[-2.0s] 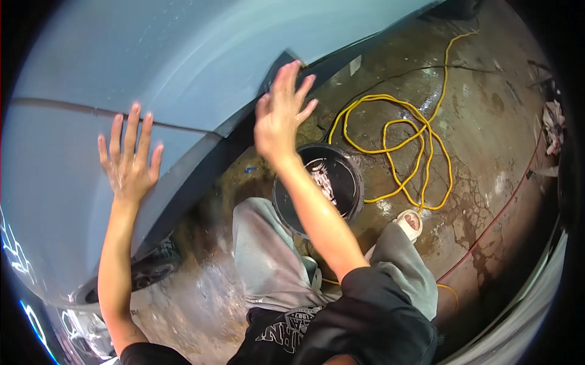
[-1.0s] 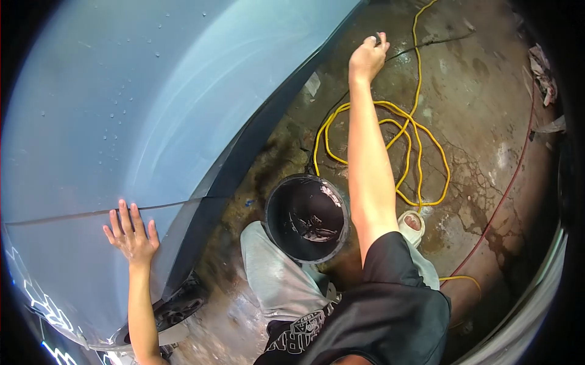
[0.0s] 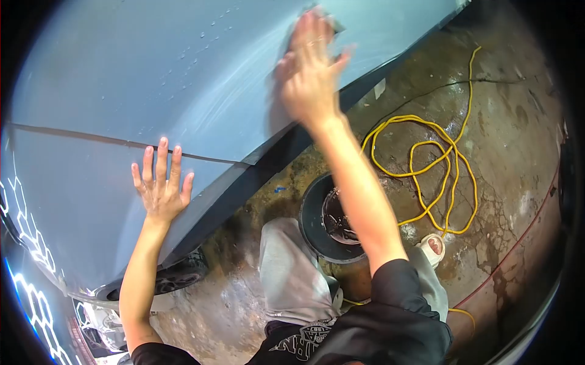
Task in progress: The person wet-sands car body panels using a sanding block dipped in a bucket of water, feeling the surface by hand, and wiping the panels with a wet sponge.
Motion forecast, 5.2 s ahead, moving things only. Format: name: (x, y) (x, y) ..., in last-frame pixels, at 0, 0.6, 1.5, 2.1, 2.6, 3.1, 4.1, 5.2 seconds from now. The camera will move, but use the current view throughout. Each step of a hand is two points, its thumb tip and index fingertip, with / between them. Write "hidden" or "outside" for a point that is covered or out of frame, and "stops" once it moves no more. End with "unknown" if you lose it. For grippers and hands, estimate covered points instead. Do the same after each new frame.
black and yellow sanding block: (320, 32) (350, 42) (394, 19) (283, 49) (292, 94) (253, 107) (364, 41) (411, 6)
left hand: (187, 172)/(176, 144) (189, 168)/(171, 143) (238, 144)/(255, 104) (228, 132)/(246, 108) (235, 125)/(248, 85) (214, 104)/(217, 70) (244, 130)/(262, 104) (216, 104)/(219, 75)
right hand: (278, 64)/(290, 27) (313, 52)/(330, 27) (366, 14)/(391, 9) (264, 59)/(293, 14) (283, 104)/(304, 66) (248, 125)/(252, 83) (338, 49)/(367, 24) (378, 3)/outside

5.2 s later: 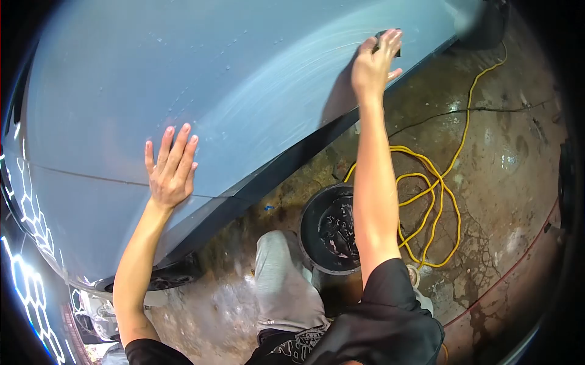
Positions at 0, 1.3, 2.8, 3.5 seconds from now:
black and yellow sanding block: (388, 45) (296, 124) (370, 177) (325, 149)
dark wet sponge: hidden hidden (341, 233) (260, 190)
left hand: (190, 160)/(191, 135) (206, 165)/(216, 147) (335, 242)/(340, 223) (267, 198)/(253, 181)
right hand: (348, 46)/(368, 33) (271, 130)/(305, 108) (378, 175)/(373, 176) (341, 147)/(333, 138)

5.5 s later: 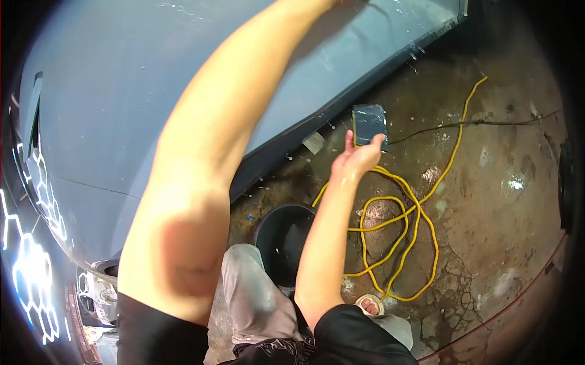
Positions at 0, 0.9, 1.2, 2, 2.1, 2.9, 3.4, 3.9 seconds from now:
black and yellow sanding block: (369, 126) (311, 142) (332, 164) (331, 179) (332, 174) (323, 153) (289, 177) hidden
left hand: (368, 4)/(371, 2) (286, 257)/(296, 240) (295, 223)/(297, 220) (193, 157)/(183, 136) (189, 183)/(187, 164) (201, 173)/(202, 155) (223, 152)/(230, 137) unknown
right hand: (385, 133)/(368, 128) (314, 141)/(323, 142) (330, 158)/(338, 156) (332, 176)/(340, 174) (333, 173)/(338, 171) (327, 147)/(331, 144) (294, 176)/(299, 166) unknown

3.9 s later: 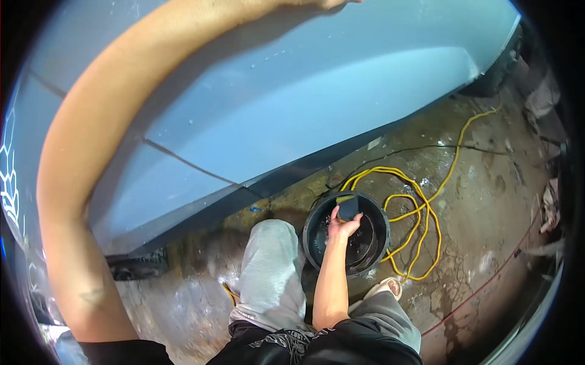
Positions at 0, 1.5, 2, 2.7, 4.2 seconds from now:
black and yellow sanding block: hidden (370, 104) (384, 85) (453, 57) (313, 94)

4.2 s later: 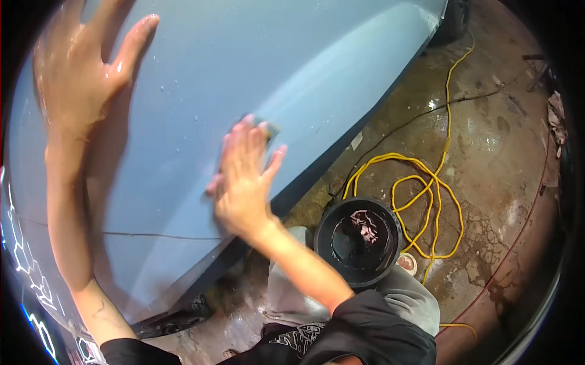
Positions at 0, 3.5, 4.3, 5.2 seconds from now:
black and yellow sanding block: (250, 139) (346, 203) hidden (243, 215)
left hand: (129, 18)/outside (189, 129)/(170, 85) (207, 251)/(200, 229) (199, 246)/(188, 226)
right hand: (217, 172)/(238, 127) (339, 196)/(344, 180) (357, 210)/(359, 212) (242, 231)/(227, 222)

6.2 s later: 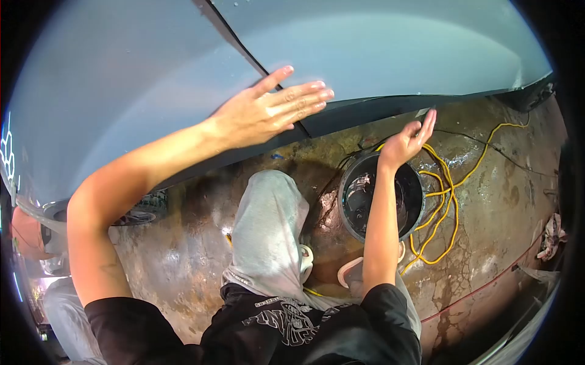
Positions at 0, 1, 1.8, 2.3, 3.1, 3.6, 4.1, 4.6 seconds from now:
black and yellow sanding block: (420, 121) (291, 69) (400, 40) (428, 47) (498, 89) (494, 89) (490, 90) (473, 91)
left hand: (286, 125)/(324, 109) (228, 96)/(249, 57) (228, 96)/(249, 53) (245, 106)/(274, 66) (346, 81)/(384, 70) (345, 78)/(380, 71) unknown
right hand: (418, 120)/(431, 110) (282, 99)/(265, 66) (347, 48)/(384, 21) (378, 40)/(429, 33) (494, 78)/(497, 83) (492, 81)/(497, 85) (484, 81)/(492, 87) (462, 78)/(475, 84)

